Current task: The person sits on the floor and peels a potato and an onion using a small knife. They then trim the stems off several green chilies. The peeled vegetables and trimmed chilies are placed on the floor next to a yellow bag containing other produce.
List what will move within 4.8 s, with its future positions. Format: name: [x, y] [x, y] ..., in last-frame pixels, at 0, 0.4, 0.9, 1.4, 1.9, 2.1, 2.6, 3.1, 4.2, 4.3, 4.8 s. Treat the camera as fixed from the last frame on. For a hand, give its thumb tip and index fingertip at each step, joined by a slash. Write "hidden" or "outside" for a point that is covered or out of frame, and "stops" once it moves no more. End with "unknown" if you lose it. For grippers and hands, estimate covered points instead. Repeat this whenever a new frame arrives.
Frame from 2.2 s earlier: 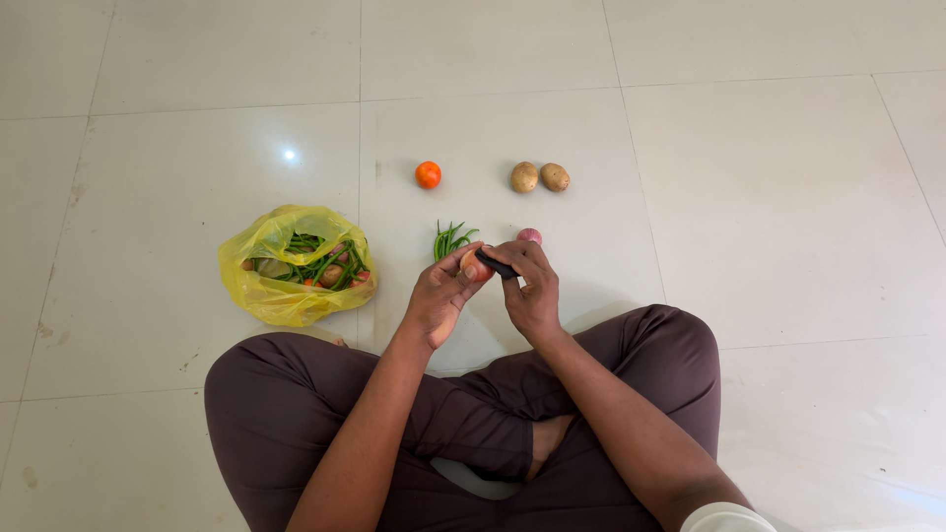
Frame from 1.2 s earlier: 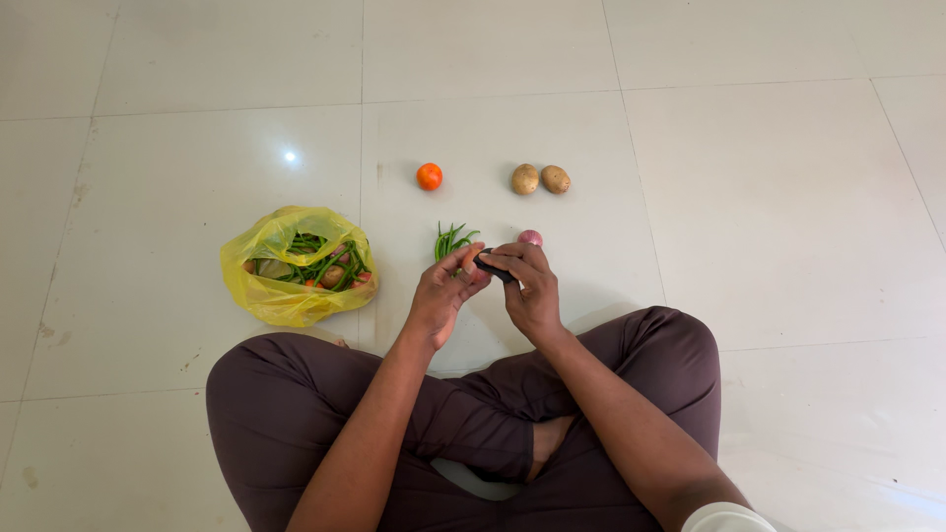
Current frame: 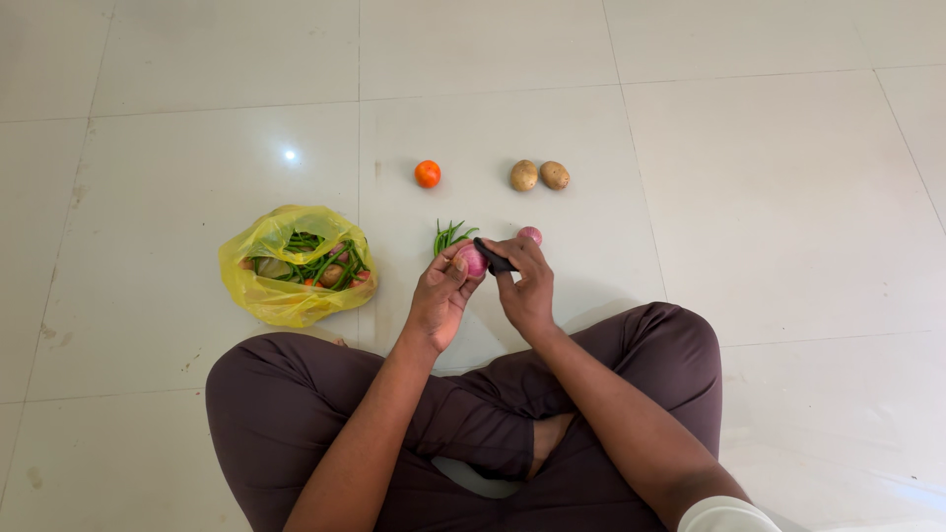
left hand: [459, 259]/[469, 245] [460, 258]/[469, 237] [475, 268]/[472, 233] stops

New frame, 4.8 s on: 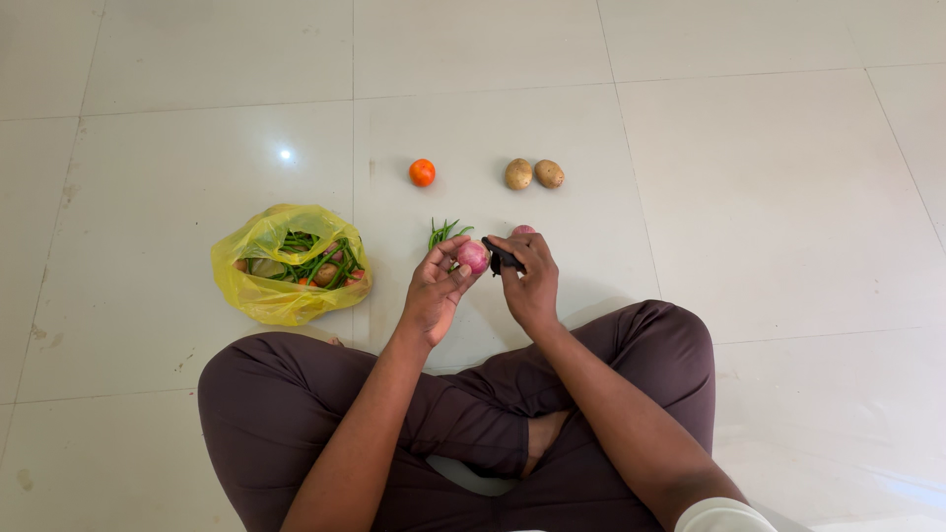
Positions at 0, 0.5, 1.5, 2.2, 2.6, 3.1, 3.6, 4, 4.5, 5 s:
pinkish-orange onion: [471, 257] [466, 260] [474, 259] [466, 257] [477, 263] [463, 259] [467, 256] [476, 260] [486, 278] [461, 254]
small black cloth: [501, 257] [495, 260] [502, 256] [502, 257] [502, 257] [483, 265] [483, 268] [503, 255] [500, 263] [483, 265]
left hand: [468, 268]/[465, 239] [462, 262]/[456, 237] [478, 275]/[467, 240] [477, 271]/[471, 238] [480, 278]/[472, 248] [476, 279]/[464, 238] [471, 270]/[465, 238] [470, 269]/[469, 242] [481, 291]/[479, 245] [459, 261]/[452, 242]
right hand: [504, 260]/[490, 237] [497, 264]/[485, 242] [503, 259]/[488, 236] [495, 271]/[476, 251] [506, 262]/[485, 240] [491, 274]/[468, 254] [490, 272]/[472, 256] [505, 259]/[488, 236] [508, 269]/[480, 255] [485, 271]/[473, 248]

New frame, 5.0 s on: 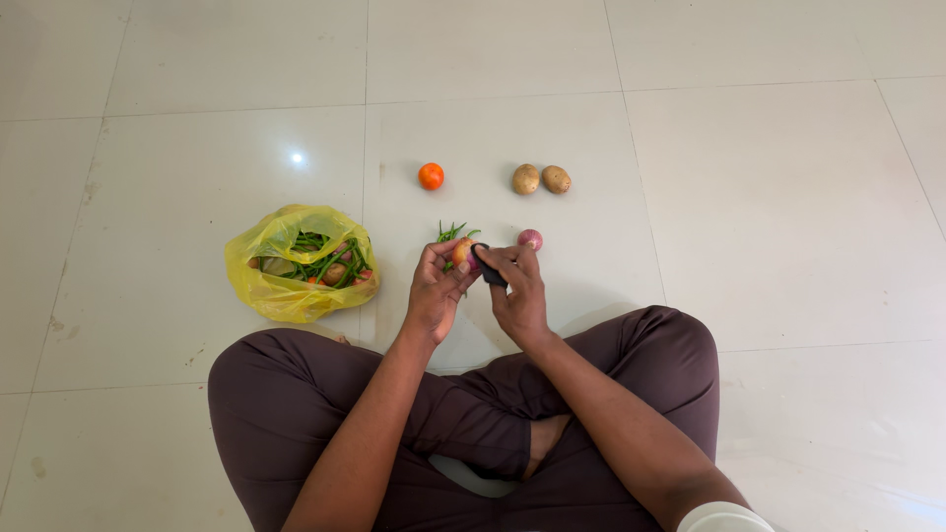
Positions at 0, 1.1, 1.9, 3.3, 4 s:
pinkish-orange onion: [467, 256] [480, 259] [465, 266] [546, 247] [551, 252]
small black cloth: [489, 266] [506, 258] [524, 246] [636, 194] [637, 199]
left hand: [465, 262]/[459, 243] [473, 273]/[473, 243] [474, 273]/[460, 247] [571, 250]/[541, 218] [580, 256]/[534, 221]
right hand: [491, 272]/[480, 249] [506, 260]/[492, 238] [528, 250]/[510, 232] [637, 196]/[634, 177] [639, 198]/[635, 177]

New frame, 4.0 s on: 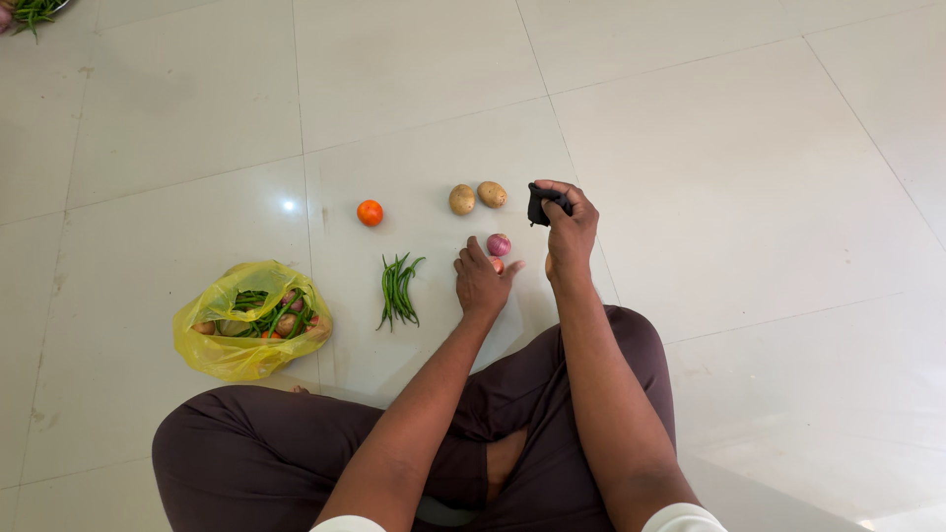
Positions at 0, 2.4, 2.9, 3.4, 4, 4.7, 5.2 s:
small black cloth: [545, 205] hidden hidden hidden [508, 257] [453, 328] [445, 330]
handful of green chilies: hidden hidden hidden hidden hidden [224, 304] [284, 362]
left hand: [522, 265]/[471, 238] [273, 304]/[271, 301] [291, 313]/[280, 304] [291, 318]/[270, 303] [259, 305]/[251, 298] [227, 290]/[231, 294] [290, 319]/[285, 324]

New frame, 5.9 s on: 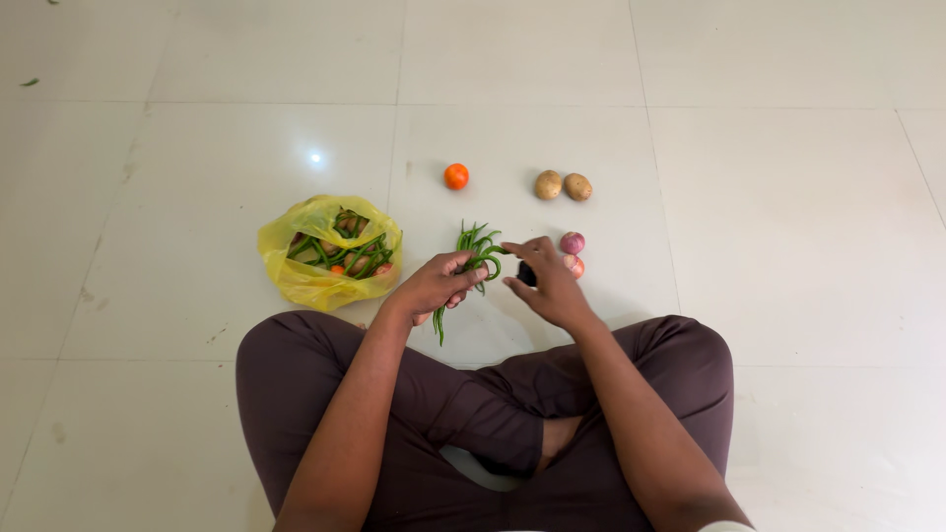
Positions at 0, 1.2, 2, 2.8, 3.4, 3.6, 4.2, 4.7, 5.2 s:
small black cloth: [528, 273] [512, 270] [512, 272] [515, 287] [547, 255] [542, 261] [528, 277] [516, 289] [496, 297]
handful of green chilies: [463, 276] [464, 276] [466, 274] [475, 281] [471, 286] [471, 283] [470, 289] [495, 256] [482, 272]
left hand: [485, 271]/[485, 274] [457, 246]/[475, 255] [469, 249]/[474, 255] [486, 264]/[486, 271] [477, 265]/[492, 268] [471, 266]/[486, 261] [465, 272]/[481, 268] [485, 256]/[491, 238] [480, 253]/[492, 241]
right hand: [508, 279]/[506, 246] [496, 269]/[501, 261] [498, 275]/[502, 262] [503, 263]/[494, 256] [538, 234]/[531, 231] [503, 286]/[495, 272] [495, 301]/[484, 289] [502, 270]/[496, 272] [480, 284]/[482, 283]

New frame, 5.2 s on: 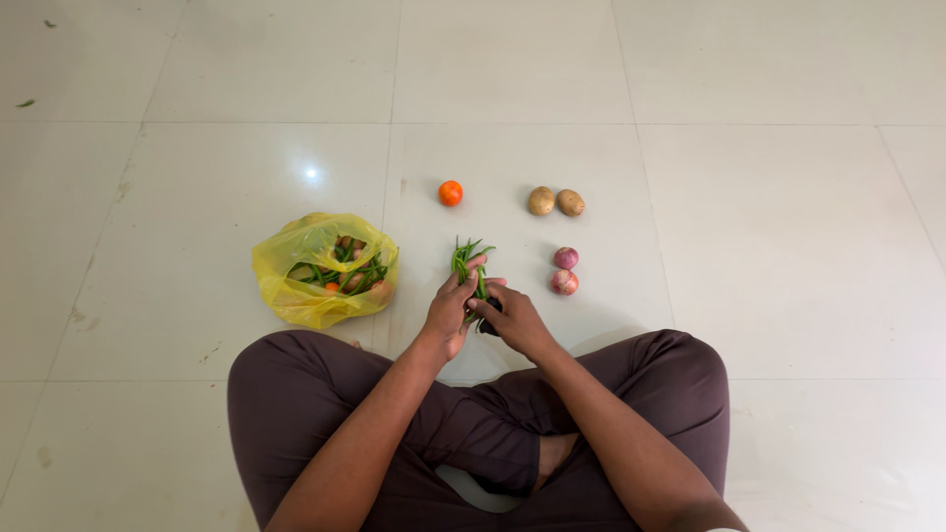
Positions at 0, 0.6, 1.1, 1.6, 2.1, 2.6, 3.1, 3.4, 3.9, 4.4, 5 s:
small black cloth: [489, 315] [492, 314] [490, 320] [488, 314] [509, 302] [522, 285] [507, 277] [495, 279] [496, 289] [516, 275] [507, 280]
handful of green chilies: [475, 290] [482, 293] [475, 302] [471, 297] [451, 281] [462, 288] [460, 286] [453, 285] [470, 284] stops
left hand: [472, 271]/[484, 258] [466, 268]/[480, 254] [469, 276]/[486, 279] [473, 267]/[482, 266] [444, 258]/[449, 262] [490, 283]/[493, 285] [488, 280]/[488, 281] [479, 271]/[477, 277] [486, 286]/[486, 281] [492, 292]/[487, 291] [495, 284]/[490, 277]
right hand: [473, 303]/[475, 301] [483, 295]/[484, 293] [480, 296]/[482, 308] [474, 308]/[479, 297] [493, 288]/[493, 284] [506, 271]/[505, 267] [511, 272]/[511, 264] [523, 269]/[503, 268] [498, 285]/[510, 261] [518, 272]/[534, 247] [509, 276]/[520, 256]

